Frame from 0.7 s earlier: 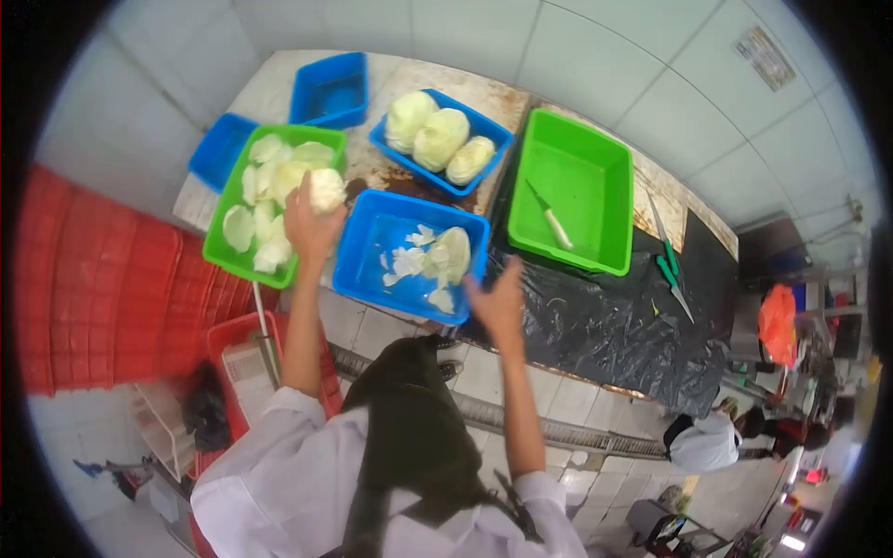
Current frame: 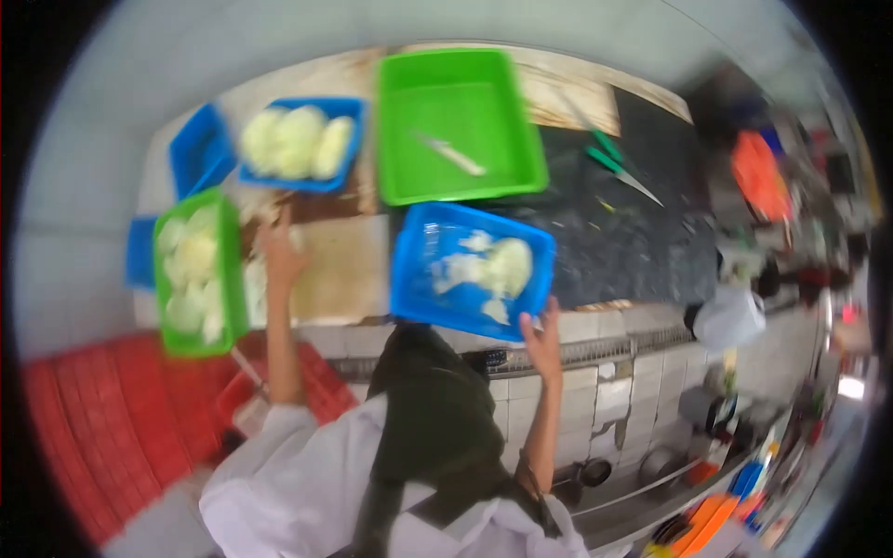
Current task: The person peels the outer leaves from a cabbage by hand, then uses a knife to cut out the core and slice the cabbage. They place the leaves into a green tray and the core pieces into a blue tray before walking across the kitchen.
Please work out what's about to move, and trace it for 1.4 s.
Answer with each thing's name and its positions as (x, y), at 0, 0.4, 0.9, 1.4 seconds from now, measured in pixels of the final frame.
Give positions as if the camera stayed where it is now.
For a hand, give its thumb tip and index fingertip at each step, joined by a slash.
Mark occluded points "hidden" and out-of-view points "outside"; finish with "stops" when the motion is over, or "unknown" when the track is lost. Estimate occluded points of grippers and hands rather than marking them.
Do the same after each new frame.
blue tray with cabbage scraps: (472, 271) (549, 313) hidden hidden
peeled cabbage piece: (266, 216) (453, 349) hidden hidden
left hand: (305, 241)/(283, 204) (576, 241)/(562, 220) (693, 316)/(699, 303) (714, 387)/(712, 384)
right hand: (527, 310)/(546, 291) (630, 401)/(626, 401) (660, 463)/(658, 465) (642, 458)/(636, 458)

